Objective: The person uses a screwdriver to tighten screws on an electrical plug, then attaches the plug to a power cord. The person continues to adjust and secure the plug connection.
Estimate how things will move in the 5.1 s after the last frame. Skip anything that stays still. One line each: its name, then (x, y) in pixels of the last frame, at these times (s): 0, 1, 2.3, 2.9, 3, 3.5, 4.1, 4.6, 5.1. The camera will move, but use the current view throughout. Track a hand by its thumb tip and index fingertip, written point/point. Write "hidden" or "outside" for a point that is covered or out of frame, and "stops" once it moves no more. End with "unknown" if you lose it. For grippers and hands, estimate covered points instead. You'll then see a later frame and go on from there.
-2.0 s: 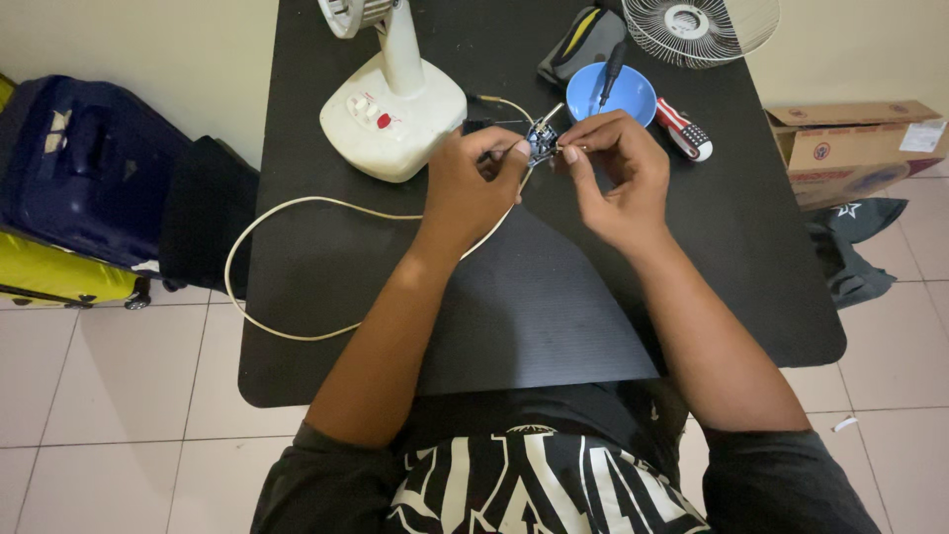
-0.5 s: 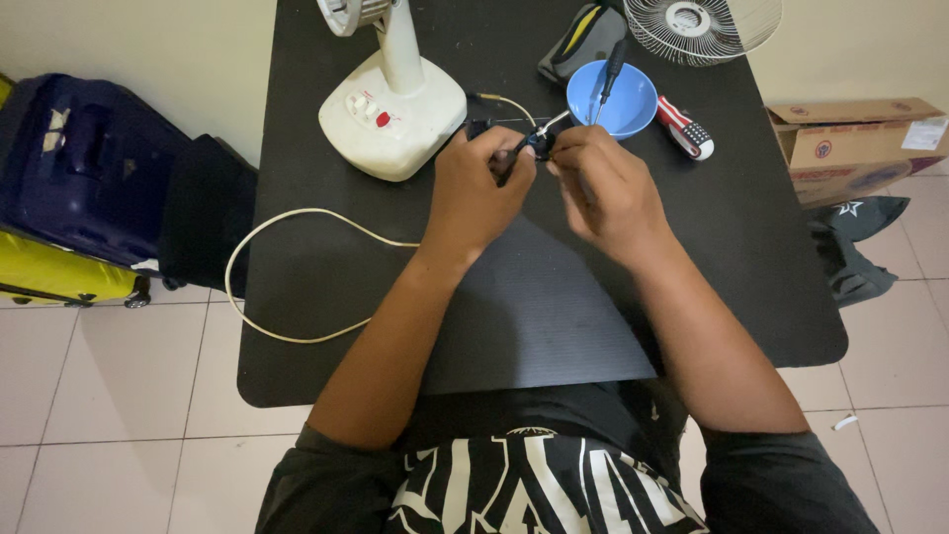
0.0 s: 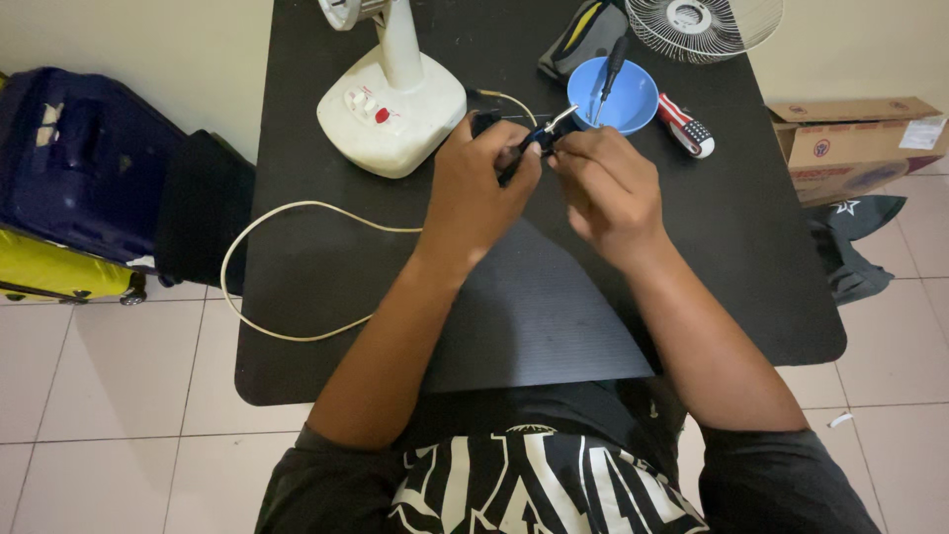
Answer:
black two-pin plug on white power cord: (540, 139) (542, 139) (554, 142) (543, 146) (545, 147) (543, 151) (551, 148) (554, 144) (556, 153)
left hand: (538, 148)/(526, 141) (539, 150)/(527, 147) (548, 148)/(543, 144) (565, 162)/(542, 150) (563, 164)/(542, 149) (559, 167)/(543, 158) (560, 155)/(550, 137) (557, 149)/(543, 132) (561, 156)/(551, 141)
right hand: (559, 162)/(563, 157) (571, 144)/(577, 135) (587, 141)/(599, 143) (582, 148)/(583, 141) (578, 146)/(582, 136) (573, 152)/(568, 135) (585, 150)/(581, 132) (583, 160)/(589, 140) (592, 153)/(598, 151)

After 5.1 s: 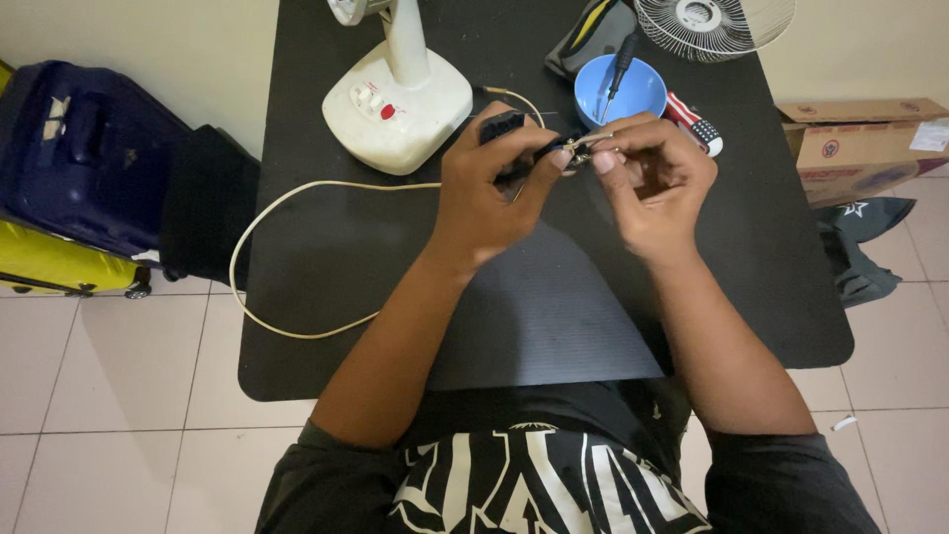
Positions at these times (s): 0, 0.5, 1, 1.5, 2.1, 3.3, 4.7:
black two-pin plug on white power cord: (564, 150) (562, 146) (561, 152) (557, 149) (553, 148) (556, 158) (547, 166)
left hand: (568, 153)/(559, 138) (562, 148)/(547, 132) (559, 151)/(548, 138) (551, 143)/(540, 143) (548, 145)/(537, 149) (564, 176)/(551, 153) (557, 170)/(547, 154)
right hand: (600, 150)/(606, 148) (594, 153)/(598, 149) (583, 155)/(592, 152) (579, 150)/(588, 146) (577, 146)/(575, 124) (589, 147)/(589, 147) (572, 164)/(579, 157)

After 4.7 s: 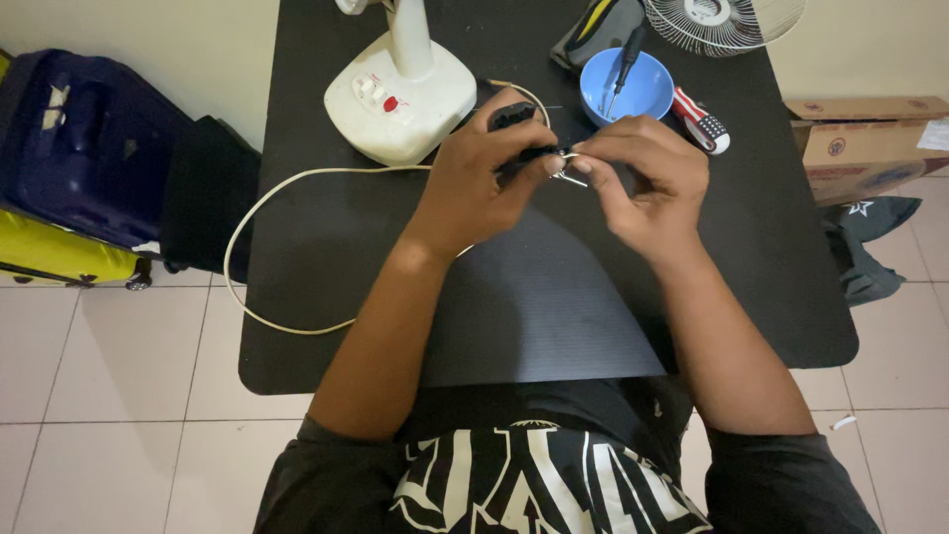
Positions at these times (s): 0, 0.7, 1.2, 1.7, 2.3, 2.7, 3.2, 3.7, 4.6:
left hand: (560, 165)/(550, 148) (550, 143)/(542, 147) (543, 144)/(533, 149) (559, 149)/(538, 154) (552, 135)/(528, 153) (554, 139)/(530, 155) (553, 134)/(530, 151) (553, 131)/(528, 147) (553, 140)/(528, 168)

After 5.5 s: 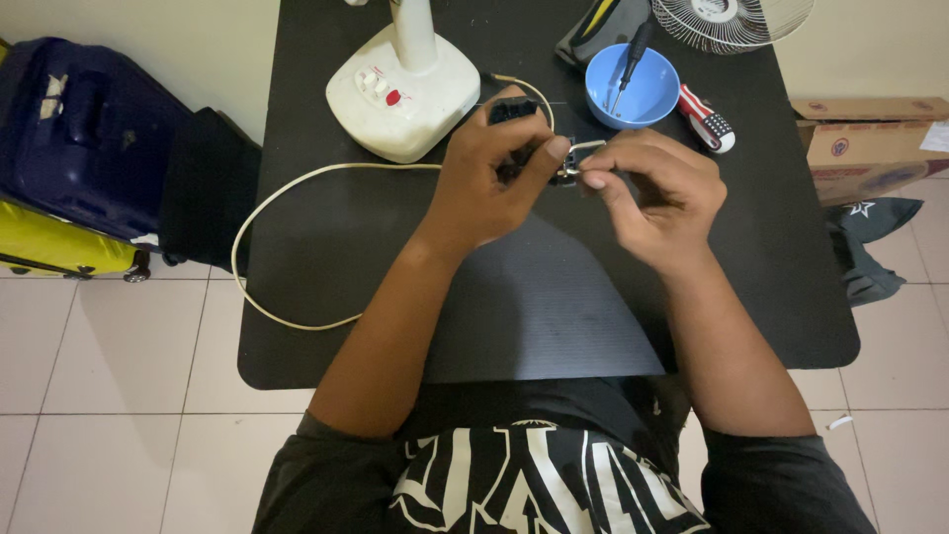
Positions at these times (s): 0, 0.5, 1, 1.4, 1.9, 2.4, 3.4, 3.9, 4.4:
black two-pin plug on white power cord: (562, 163) (561, 163) (561, 160) (556, 159) (561, 154) (558, 154) (547, 148) (550, 149) (554, 153)
black plastic plug cover: (513, 110) (510, 110) (509, 110) (504, 111) (504, 107) (499, 107) (491, 104) (495, 103) (501, 108)
right hand: (586, 170)/(593, 161) (584, 173)/(590, 166) (586, 172)/(586, 167) (644, 214)/(668, 181) (636, 424)/(645, 395) (638, 409)/(648, 391) (580, 154)/(575, 154) (577, 149)/(574, 147) (588, 135)/(581, 122)

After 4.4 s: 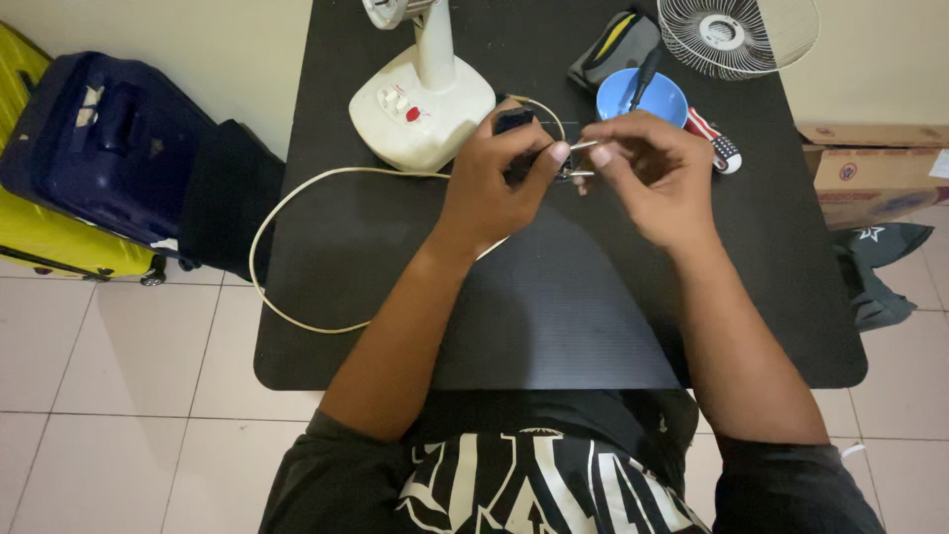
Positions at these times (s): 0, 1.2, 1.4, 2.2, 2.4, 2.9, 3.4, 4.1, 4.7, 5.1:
black two-pin plug on white power cord: (562, 163) (566, 168) (566, 168) (565, 167) (562, 191) (569, 202) (552, 187) (550, 181) stops
black plastic plug cover: (513, 120) (525, 129) (525, 129) (524, 128) (549, 144) (594, 137) (628, 123) (614, 127) (572, 163) (566, 160)
left hand: (567, 149)/(547, 162) (562, 170)/(557, 154) (564, 168)/(558, 153) (572, 168)/(557, 165) (579, 195)/(574, 183) (592, 207)/(588, 191) (564, 183)/(552, 189) (554, 186)/(546, 188) (550, 181)/(536, 185) (547, 181)/(533, 184)
right hand: (595, 147)/(588, 135) (594, 153)/(600, 150) (593, 156)/(599, 153) (603, 150)/(593, 115) (592, 153)/(585, 132) (617, 128)/(619, 121) (648, 129)/(647, 113) (617, 143)/(627, 118) (582, 180)/(587, 150) (576, 179)/(582, 152)

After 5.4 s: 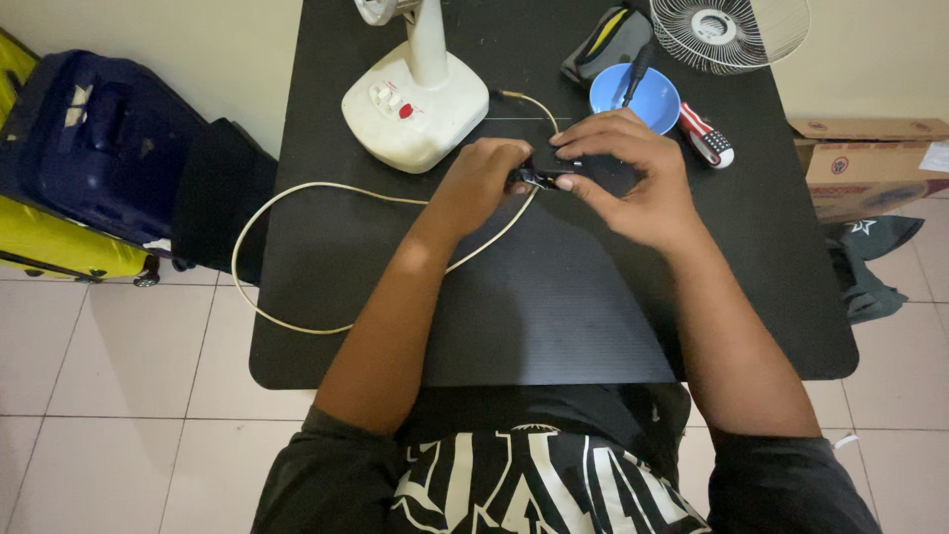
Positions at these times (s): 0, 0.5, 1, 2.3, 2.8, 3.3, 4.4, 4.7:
black two-pin plug on white power cord: (538, 175) (543, 171) (550, 159) (560, 162) stops
left hand: (533, 174)/(529, 151) (535, 177)/(535, 153) (547, 152)/(552, 149) (551, 163)/(565, 134) (561, 157)/(567, 132) (549, 166)/(576, 133) (579, 166)/(566, 144) (580, 172)/(566, 152)
right hand: (561, 185)/(564, 158) (550, 194)/(547, 166) (560, 180)/(573, 116) (586, 172)/(589, 149) (591, 168)/(597, 159) stops

